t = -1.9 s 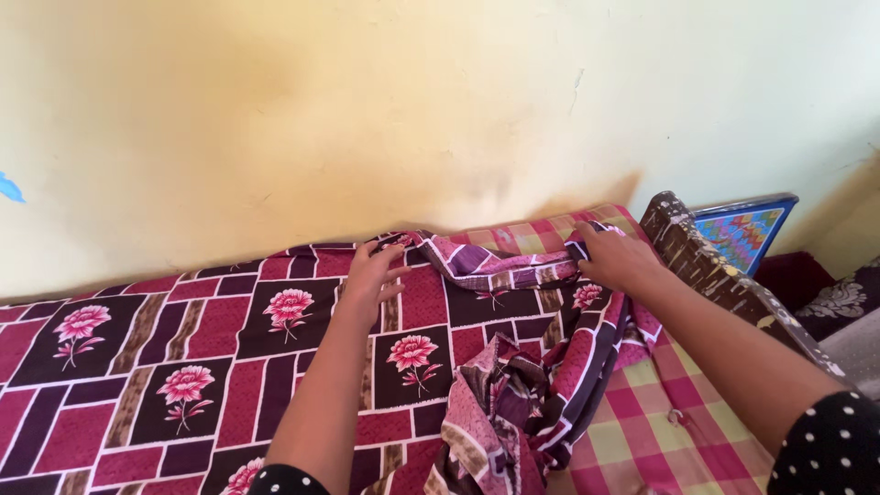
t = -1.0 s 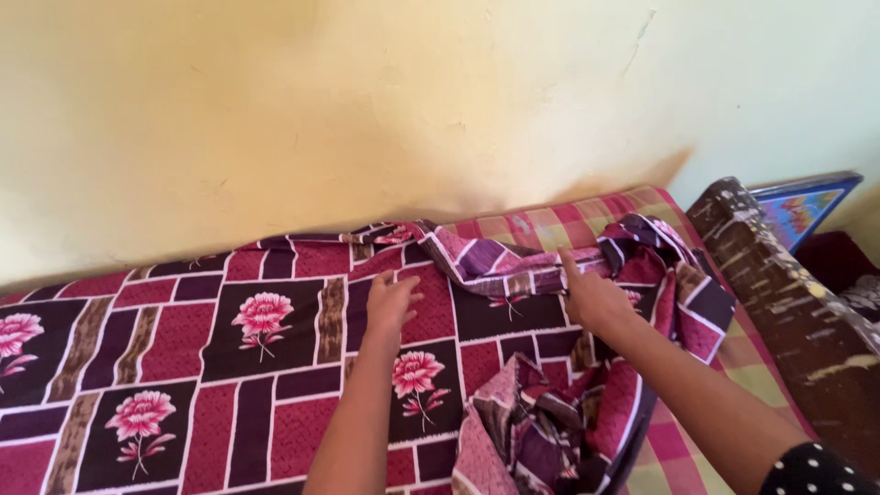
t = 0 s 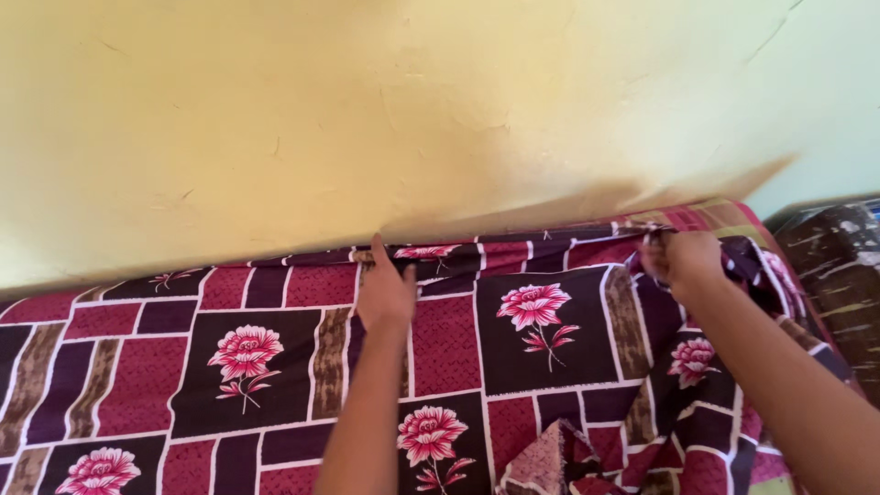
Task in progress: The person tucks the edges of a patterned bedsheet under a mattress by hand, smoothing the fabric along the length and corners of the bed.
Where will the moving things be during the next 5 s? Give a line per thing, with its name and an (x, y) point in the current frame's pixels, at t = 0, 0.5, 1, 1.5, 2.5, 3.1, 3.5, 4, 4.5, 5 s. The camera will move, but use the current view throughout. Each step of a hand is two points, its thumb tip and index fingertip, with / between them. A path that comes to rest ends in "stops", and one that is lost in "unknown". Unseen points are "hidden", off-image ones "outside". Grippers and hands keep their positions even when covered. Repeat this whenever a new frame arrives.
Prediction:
maroon floral patchwork bedsheet: (437, 378) (433, 389) (448, 403) (432, 404) (435, 433) (438, 410) (441, 407) stops
left hand: (412, 269)/(372, 237) (475, 361)/(457, 322) (462, 396)/(477, 382) (485, 438)/(479, 392) (453, 377)/(446, 344) (447, 345)/(435, 298) (453, 325)/(430, 286) (455, 329)/(436, 283) (459, 323)/(452, 269) (461, 332)/(457, 270)
right hand: (660, 235)/(657, 240) (648, 228)/(680, 216) (614, 320)/(613, 265) (661, 346)/(649, 283) (671, 326)/(667, 271) (661, 282)/(665, 224) (678, 279)/(694, 277) (724, 262)/(783, 221) (674, 290)/(682, 243) (608, 431)/(603, 404)

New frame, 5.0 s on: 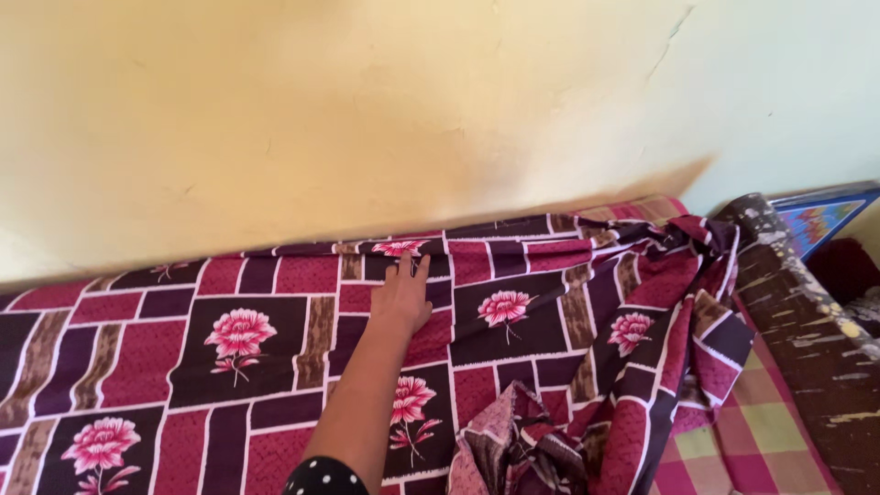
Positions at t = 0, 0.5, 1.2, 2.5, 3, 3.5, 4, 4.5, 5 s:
maroon floral patchwork bedsheet: (413, 368) (412, 364) (411, 353) (410, 366) (411, 363) (410, 367) (413, 384) (408, 394) (411, 405)
left hand: (427, 308)/(423, 255) (420, 308)/(422, 261) (406, 244)/(396, 214) (387, 237)/(371, 231) (432, 265)/(408, 225) (453, 354)/(425, 271) (466, 405)/(463, 364) (463, 396)/(460, 390) (451, 414)/(461, 410)
right hand: (535, 361)/(535, 344) (561, 351)/(563, 337) (626, 202)/(631, 187) (562, 202)/(560, 191) (538, 230)/(569, 184) (612, 312)/(624, 254) (538, 368)/(527, 332) (542, 365)/(540, 365) (556, 388)/(544, 384)

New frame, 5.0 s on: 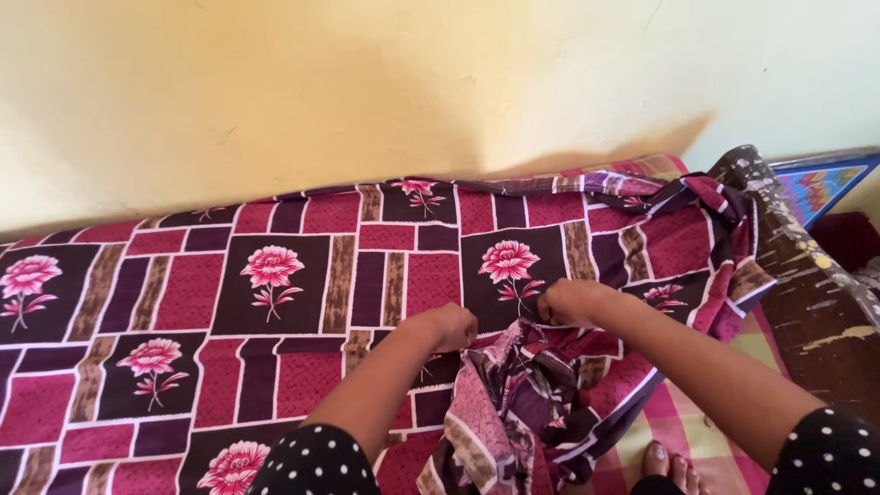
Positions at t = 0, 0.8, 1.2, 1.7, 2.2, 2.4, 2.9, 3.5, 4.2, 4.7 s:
maroon floral patchwork bedsheet: (424, 333) (423, 328) (425, 327) (427, 327) (426, 319) (424, 317) (423, 313) (424, 313) (425, 297) (426, 299)
pink and green plaid mattress: (687, 419) (687, 419) (687, 419) (687, 419) (687, 419) (687, 419) (687, 419) (687, 419) (687, 419) (644, 156)
left hand: (460, 340)/(469, 339) (421, 283)/(423, 272) (407, 267)/(402, 256) (406, 259)/(400, 230) (415, 233)/(398, 209) (412, 223)/(396, 203) (394, 206)/(381, 186) (396, 192)/(369, 194) (385, 177)/(367, 191) (383, 192)/(384, 194)
right hand: (557, 321)/(547, 318) (538, 277)/(538, 274) (512, 275)/(513, 271) (506, 270)/(507, 264) (494, 245)/(487, 222) (473, 232)/(472, 210) (469, 194)/(475, 171) (468, 179)/(486, 176) (459, 172)/(483, 173) (474, 163)/(500, 178)

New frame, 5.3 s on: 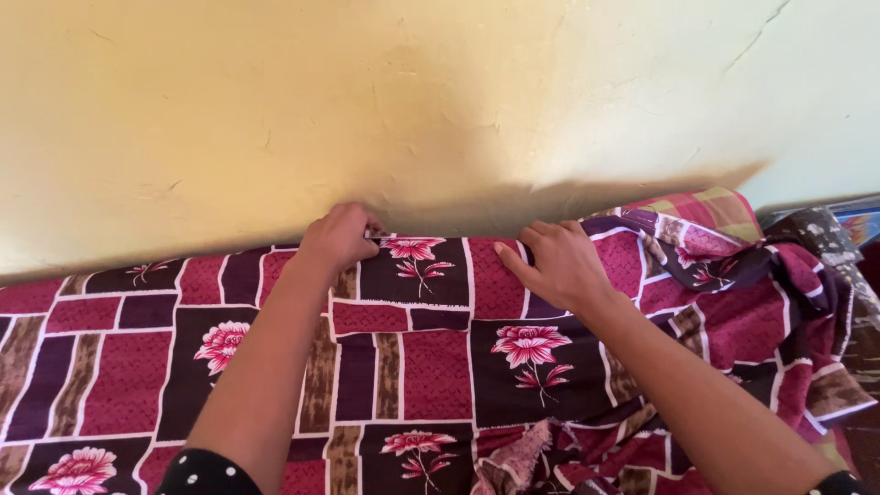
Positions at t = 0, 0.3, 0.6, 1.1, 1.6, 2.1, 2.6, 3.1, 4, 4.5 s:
left hand: (370, 249)/(383, 230) (363, 241)/(368, 239) (368, 237)/(365, 230) (364, 258)/(359, 254) (400, 253)/(375, 249) (412, 247)/(371, 262) (420, 244)/(385, 243) (412, 234)/(375, 249) (401, 290)/(375, 254) (190, 275)/(151, 262)
right hand: (500, 248)/(524, 248) (500, 254)/(517, 244) (501, 251)/(519, 246) (505, 243)/(523, 246) (509, 241)/(524, 245) (476, 248)/(521, 254) (502, 224)/(526, 234) (497, 223)/(516, 224) (541, 303)/(543, 265) (484, 271)/(491, 233)

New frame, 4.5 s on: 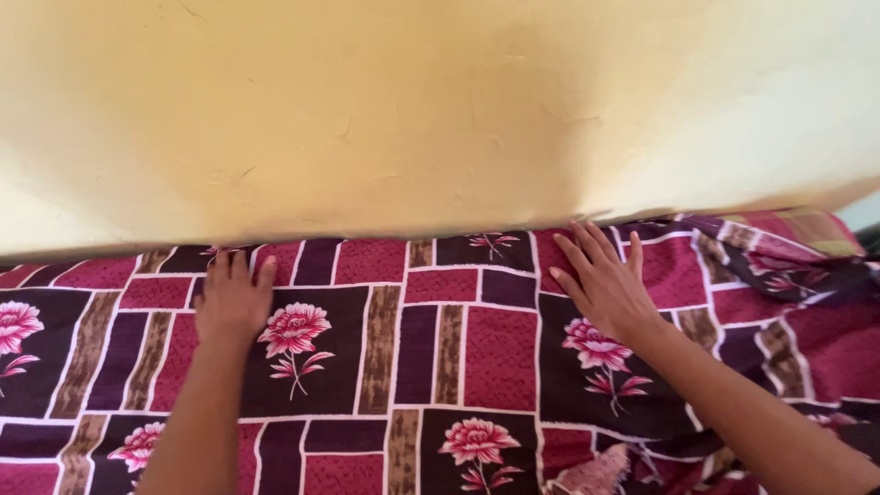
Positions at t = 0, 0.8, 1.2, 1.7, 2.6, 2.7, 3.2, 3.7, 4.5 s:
maroon floral patchwork bedsheet: (474, 385) (481, 383) (484, 381) (478, 389) (478, 389) (478, 389) (476, 366) (518, 344) (532, 325)
left hand: (269, 260)/(233, 246) (322, 230)/(286, 222) (490, 258)/(439, 220) (594, 326)/(570, 265) (745, 316)/(716, 230) (730, 309)/(704, 228) (656, 298)/(644, 237) (654, 260)/(656, 195) (750, 257)/(754, 206)
right hand: (557, 272)/(564, 233) (549, 255)/(559, 220) (556, 273)/(570, 230) (708, 329)/(710, 272) (875, 335)/outside (870, 337)/(871, 266) (835, 312)/(864, 246) (854, 281)/(872, 276) (847, 281)/(858, 280)

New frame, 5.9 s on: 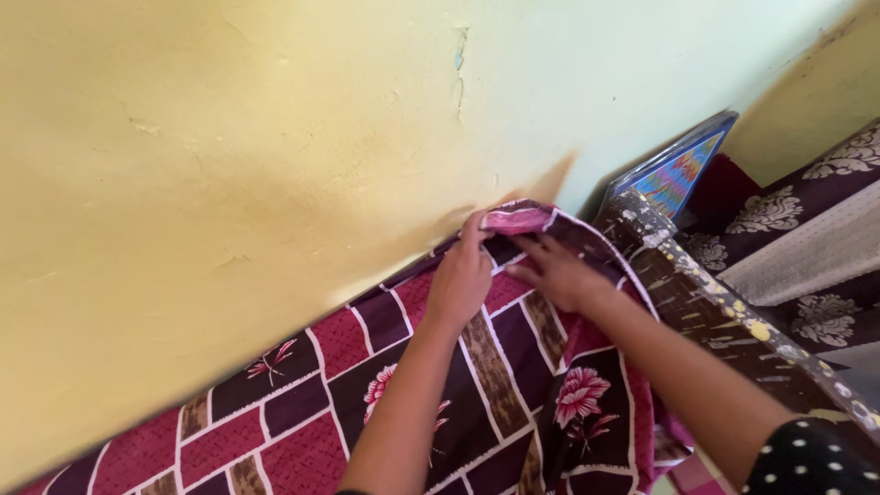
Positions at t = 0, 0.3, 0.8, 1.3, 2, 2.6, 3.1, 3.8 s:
maroon floral patchwork bedsheet: (385, 406) (404, 399) (408, 400) (406, 396) (413, 395) (423, 411) stops
pink and green plaid mattress: (694, 479) (694, 479) (681, 455) (669, 436) (681, 430) (702, 458) (703, 471) (707, 477)
left hand: (485, 257)/(481, 215) (425, 301)/(422, 280) (425, 301)/(417, 279) (422, 291)/(388, 286) (431, 284)/(403, 291) (424, 295)/(403, 309) (409, 307)/(415, 307) (412, 312)/(416, 318)
right hand: (509, 269)/(516, 232) (520, 248)/(546, 220) (514, 222)/(554, 191) (510, 227)/(550, 200) (517, 218)/(566, 197) (594, 234)/(576, 223) (631, 256)/(627, 264) (652, 257)/(653, 265)

